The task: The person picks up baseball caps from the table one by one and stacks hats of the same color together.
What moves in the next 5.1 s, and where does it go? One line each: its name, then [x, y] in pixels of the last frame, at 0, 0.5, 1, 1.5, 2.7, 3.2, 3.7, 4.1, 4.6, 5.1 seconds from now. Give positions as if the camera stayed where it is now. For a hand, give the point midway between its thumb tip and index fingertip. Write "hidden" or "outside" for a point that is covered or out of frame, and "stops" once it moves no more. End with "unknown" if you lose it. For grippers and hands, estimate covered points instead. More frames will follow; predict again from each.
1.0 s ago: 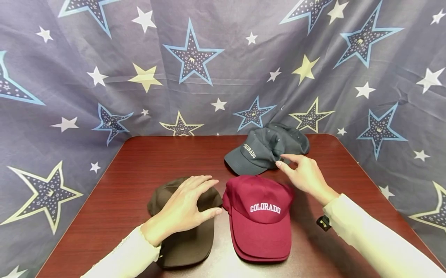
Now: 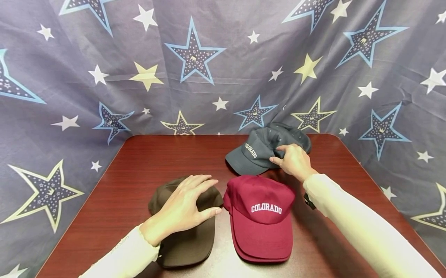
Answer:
gray Colorado baseball cap: [259, 151] [259, 151] [257, 151] [262, 152] [296, 148] [317, 163] [330, 183] [332, 204] [334, 219] [333, 218]
right hand: [267, 153] [262, 152] [263, 152] [269, 144] [316, 138] [337, 152] [350, 171] [350, 188] [348, 203] [347, 202]

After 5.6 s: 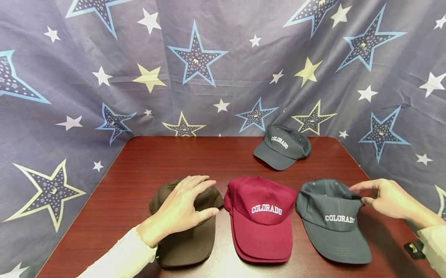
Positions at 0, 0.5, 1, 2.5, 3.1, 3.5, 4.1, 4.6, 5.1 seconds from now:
gray Colorado baseball cap: [283, 147] [283, 147] [283, 147] [283, 147] [280, 143] [278, 147] [274, 150] [279, 143] [285, 142]
right hand: [349, 194] [322, 172] [303, 155] [276, 140] [276, 142] [276, 143] [278, 146] [284, 135] [290, 131]

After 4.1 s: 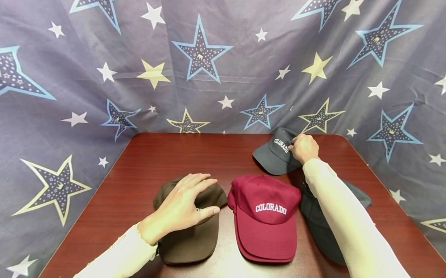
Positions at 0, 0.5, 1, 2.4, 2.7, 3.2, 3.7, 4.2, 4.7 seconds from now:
gray Colorado baseball cap: [280, 150] [285, 142] [291, 142] [334, 174] [344, 186] [341, 202] [338, 214] stops
right hand: [284, 144] [290, 133] [297, 129] [345, 158] [351, 168] [352, 186] [344, 201] [345, 201] [346, 191]

